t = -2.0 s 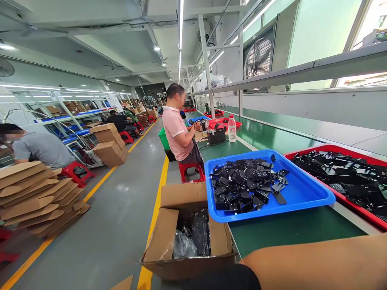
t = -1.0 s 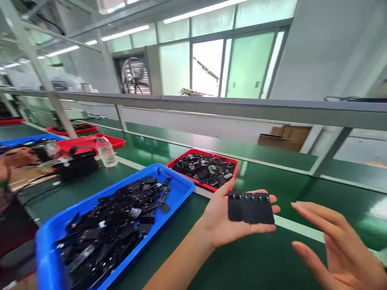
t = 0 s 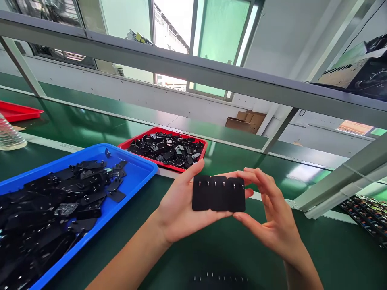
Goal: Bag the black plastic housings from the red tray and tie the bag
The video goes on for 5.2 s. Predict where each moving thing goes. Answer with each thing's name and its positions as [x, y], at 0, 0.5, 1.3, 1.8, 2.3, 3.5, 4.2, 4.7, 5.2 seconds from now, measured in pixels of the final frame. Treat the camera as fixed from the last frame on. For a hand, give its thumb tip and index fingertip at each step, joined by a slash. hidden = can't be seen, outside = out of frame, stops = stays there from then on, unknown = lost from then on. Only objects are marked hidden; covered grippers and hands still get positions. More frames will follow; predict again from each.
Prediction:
bunch of black plastic housings: [219, 194] [219, 191] [218, 190] [164, 161] hidden hidden hidden hidden hidden
bunch of black plastic housings: [215, 282] [215, 282] [215, 282] [215, 282] [215, 282] outside [224, 237] [226, 203] [238, 203]
left hand: [207, 161]/[243, 171] [207, 161]/[241, 171] [206, 161]/[237, 171] [141, 160]/[163, 150] [70, 146]/[110, 134] [132, 186]/[170, 158] [203, 160]/[221, 169] [220, 180]/[235, 191] [220, 172]/[251, 186]
right hand: [238, 210]/[256, 171] [238, 205]/[256, 166] [236, 206]/[252, 167] [256, 202]/[268, 174] [251, 222]/[246, 203] outside [203, 260]/[212, 214] [216, 216]/[222, 183] [252, 219]/[251, 180]

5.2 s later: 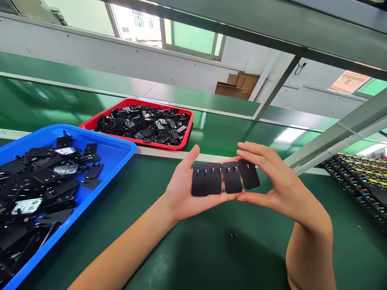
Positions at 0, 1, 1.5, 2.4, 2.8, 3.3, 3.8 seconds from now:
bunch of black plastic housings: [224, 178] [225, 184] [216, 171] [228, 188] [229, 188] [231, 187] [230, 179]
left hand: [201, 147]/[237, 159] [206, 149]/[247, 164] [199, 145]/[228, 155] [208, 152]/[247, 170] [209, 153]/[237, 170] [209, 156]/[238, 172] [205, 150]/[246, 163]
right hand: [238, 194]/[237, 154] [247, 200]/[253, 162] [260, 184]/[269, 147] [235, 209]/[239, 168] [236, 207]/[238, 171] [236, 205]/[238, 171] [256, 189]/[277, 146]

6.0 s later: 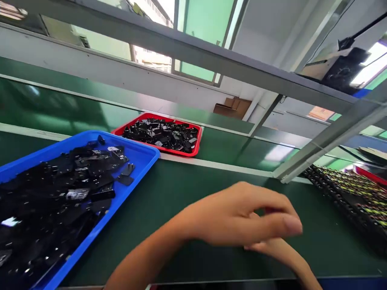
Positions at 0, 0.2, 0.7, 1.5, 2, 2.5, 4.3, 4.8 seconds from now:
single black plastic housing: hidden [248, 235] [230, 179] [218, 168] [219, 169] [223, 174] hidden hidden
left hand: [295, 216]/[307, 240] [255, 165]/[266, 182] [227, 152]/[244, 160] [215, 138]/[247, 147] [218, 138]/[247, 148] [220, 141]/[253, 151] outside unknown
right hand: [245, 246]/[241, 214] [245, 246]/[242, 217] [229, 192]/[235, 168] [248, 174]/[266, 146] [248, 175]/[264, 147] [246, 180]/[256, 156] unknown

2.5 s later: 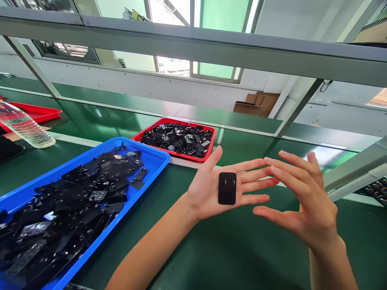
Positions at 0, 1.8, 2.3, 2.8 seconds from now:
left hand: [222, 147]/[269, 162] outside unknown

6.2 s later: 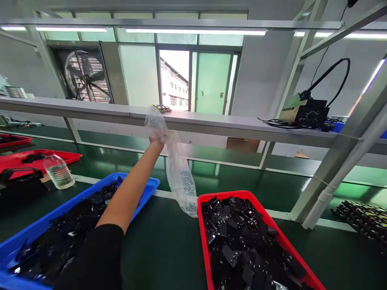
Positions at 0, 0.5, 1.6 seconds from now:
clear plastic bag: [190, 215] [194, 184] [196, 178]

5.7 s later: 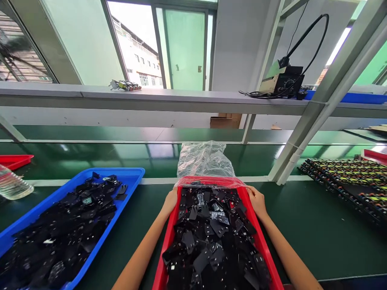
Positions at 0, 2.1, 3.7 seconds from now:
red plastic tray of black housings: [215, 242] [205, 201] [197, 172]
clear plastic bag: [204, 164] [180, 180] [193, 215]
left hand: [183, 185]/[183, 190] [138, 212]/[141, 208] [137, 218]/[133, 205]
right hand: [247, 187]/[244, 187] [226, 177]/[234, 183] [246, 169]/[240, 177]

